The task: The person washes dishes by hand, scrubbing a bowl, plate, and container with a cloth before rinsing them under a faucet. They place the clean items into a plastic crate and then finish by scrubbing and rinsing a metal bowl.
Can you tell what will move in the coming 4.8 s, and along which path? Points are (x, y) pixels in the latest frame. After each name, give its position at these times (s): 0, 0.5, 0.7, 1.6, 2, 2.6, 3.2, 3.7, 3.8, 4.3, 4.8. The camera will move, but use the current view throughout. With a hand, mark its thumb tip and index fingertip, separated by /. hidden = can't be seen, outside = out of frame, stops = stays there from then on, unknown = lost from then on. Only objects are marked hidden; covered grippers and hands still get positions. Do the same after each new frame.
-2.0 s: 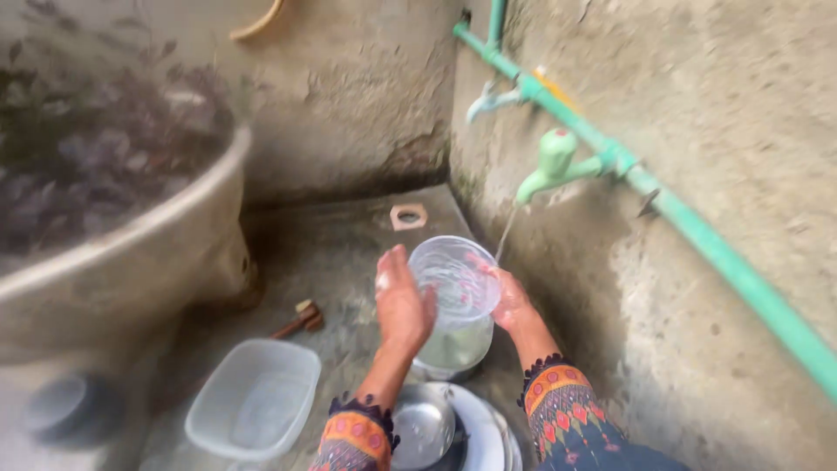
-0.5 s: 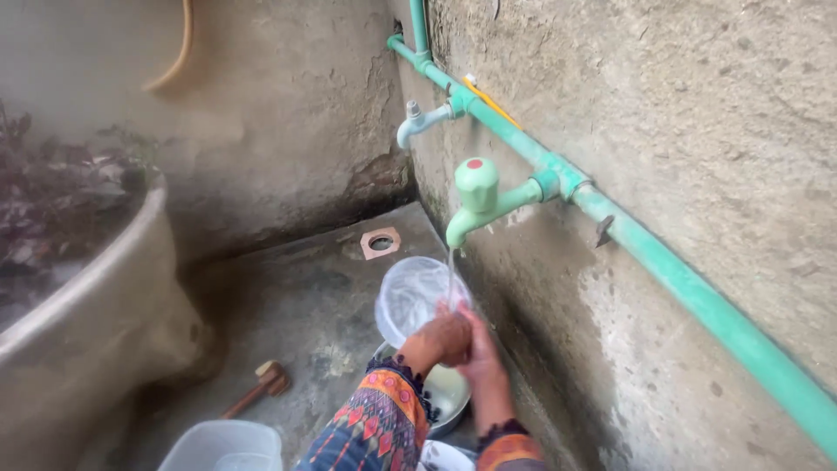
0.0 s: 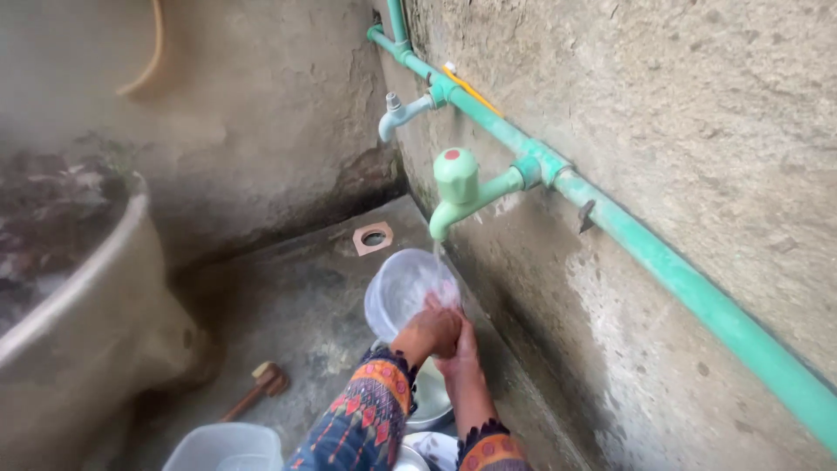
clear round plastic bowl: (411, 296) (420, 322) (442, 325) (406, 313) (432, 316) (435, 315) (457, 283) (467, 300) (462, 286) (460, 262) (458, 261)
left hand: (453, 356)/(460, 349) (441, 354)/(443, 343) (448, 361)/(449, 359) (444, 360)/(446, 354) (445, 358)/(446, 348) (422, 280)/(439, 290) (422, 250)/(444, 275) (413, 264)/(433, 289) (413, 261)/(435, 283) (484, 238)/(491, 250) (488, 256)/(488, 266)
right hand: (459, 305)/(436, 303) (451, 307)/(436, 303) (467, 309)/(452, 300) (449, 312)/(429, 312) (450, 312)/(434, 312) (421, 286)/(416, 270) (436, 316)/(422, 281) (497, 248)/(496, 258) (503, 262)/(494, 275) (499, 265)/(466, 282) (492, 267)/(469, 283)

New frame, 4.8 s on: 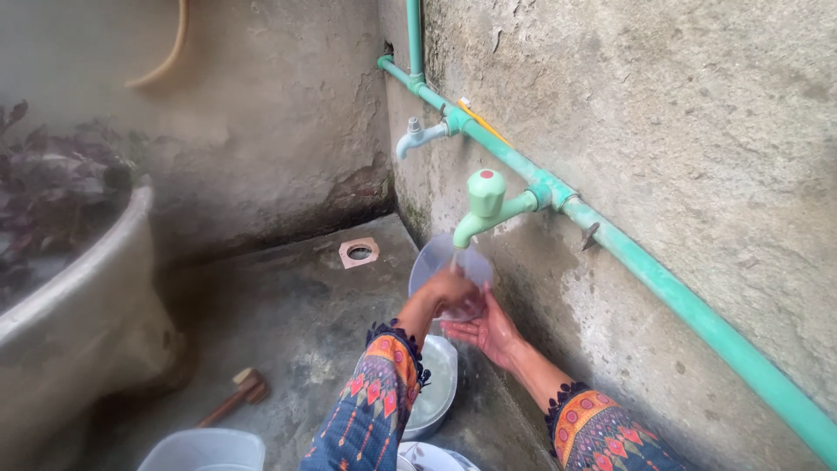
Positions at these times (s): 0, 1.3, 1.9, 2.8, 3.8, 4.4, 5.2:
clear round plastic bowl: (450, 277) (436, 286) (436, 295) (442, 283) (434, 284) (372, 339) hidden
left hand: (477, 274)/(476, 284) (476, 279)/(473, 288) (419, 271)/(433, 280) (475, 284)/(476, 289) (473, 297)/(469, 299) (324, 293)/(328, 330) unknown
right hand: (486, 284)/(459, 299) (485, 275)/(453, 295) (456, 268)/(454, 261) (486, 277)/(451, 290) (483, 282)/(455, 308) (404, 308)/(398, 314) unknown

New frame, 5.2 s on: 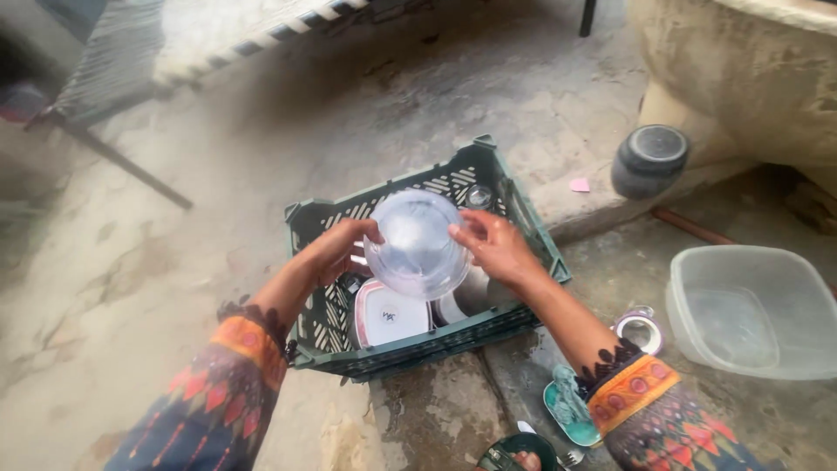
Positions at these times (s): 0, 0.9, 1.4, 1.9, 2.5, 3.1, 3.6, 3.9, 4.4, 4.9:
clear round plastic bowl: (418, 243) (469, 262) hidden hidden hidden hidden hidden hidden hidden hidden
light blue dishcloth: (573, 396) (573, 396) (573, 396) (565, 428) outside outside outside outside outside outside
left hand: (380, 234)/(389, 238) (645, 320)/(645, 280) outside (831, 470)/outside outside outside outside outside outside outside
right hand: (453, 228)/(462, 212) (813, 368)/(782, 355) outside (642, 468)/(646, 442) outside outside outside outside outside outside

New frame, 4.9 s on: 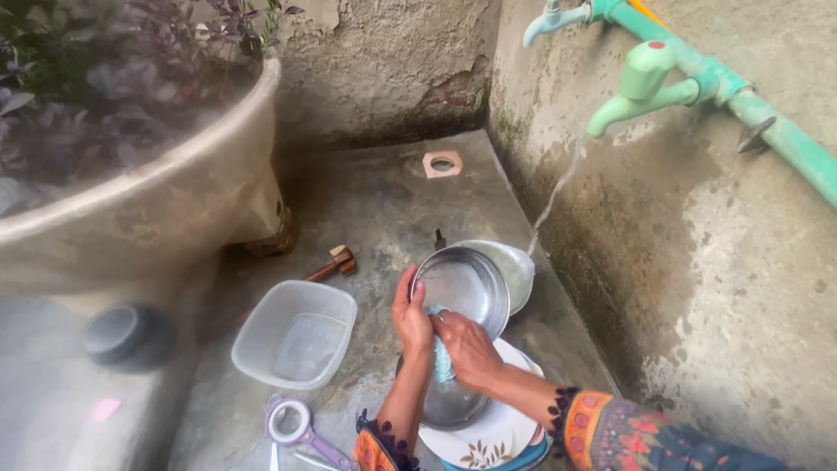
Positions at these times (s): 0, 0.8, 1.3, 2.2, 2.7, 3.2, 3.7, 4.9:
small steel bowl: (460, 294) (455, 292) (452, 278) (438, 277) (444, 312) (411, 290) (420, 285) (439, 288)
light blue dishcloth: (442, 348) (464, 356) (450, 324) (441, 328) (487, 250) (442, 257) (441, 290) (529, 280)
left hand: (424, 284)/(417, 263) (445, 280)/(445, 261) (426, 270)/(424, 253) (413, 269)/(413, 256) (460, 284)/(438, 270) (414, 259)/(424, 282) (395, 271)/(402, 314) (434, 259)/(458, 282)
right hand: (465, 344)/(442, 322) (489, 357)/(461, 338) (463, 323)/(441, 290) (462, 357)/(433, 313) (474, 285)/(471, 258) (426, 277)/(432, 261) (443, 255)/(445, 241) (521, 249)/(489, 246)

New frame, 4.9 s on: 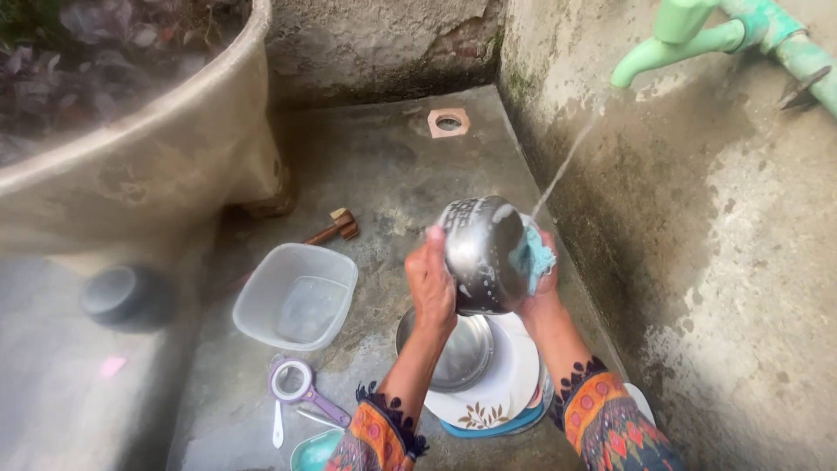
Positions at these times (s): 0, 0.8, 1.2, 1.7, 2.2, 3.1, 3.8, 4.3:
small steel bowl: (481, 255) (457, 254) (387, 292) (407, 270) (576, 154) (548, 172) (555, 175) (567, 188)
light blue dishcloth: (535, 256) (406, 278) (349, 287) hidden hidden hidden hidden hidden
left hand: (444, 230)/(468, 255) (495, 285)/(479, 292) (430, 290)/(411, 315) (402, 233)/(403, 267) (551, 134)/(565, 148) (541, 134)/(555, 161) (541, 132)/(547, 152) (589, 131)/(584, 161)
right hand: (534, 222)/(500, 219) (493, 249)/(470, 244) (390, 316)/(372, 319) (440, 285)/(428, 289) (579, 144)/(571, 123) (560, 143)/(553, 127) (589, 174)/(557, 177) (597, 138)/(569, 147)

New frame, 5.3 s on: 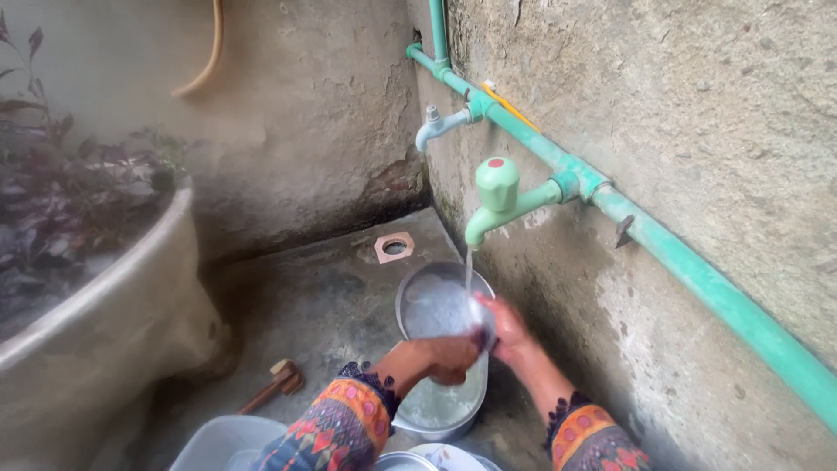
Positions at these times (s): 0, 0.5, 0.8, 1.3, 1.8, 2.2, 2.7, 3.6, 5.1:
small steel bowl: (445, 307) (428, 304) (435, 311) (430, 313) (458, 319) (459, 323) (466, 286) (453, 310) (450, 340)
left hand: (461, 358)/(466, 350) (465, 366)/(466, 363) (469, 370)/(472, 369) (478, 361)/(475, 355) (457, 290)/(460, 290) (429, 273)/(447, 289) (492, 319)/(485, 313) (470, 346)/(474, 342) (405, 325)/(412, 331)
right hand: (473, 291)/(462, 297) (469, 307)/(464, 310) (474, 303)/(465, 309) (475, 305)/(458, 313) (455, 281)/(444, 269) (486, 277)/(470, 286) (501, 330)/(477, 337) (527, 337)/(502, 347) (494, 319)/(483, 322)

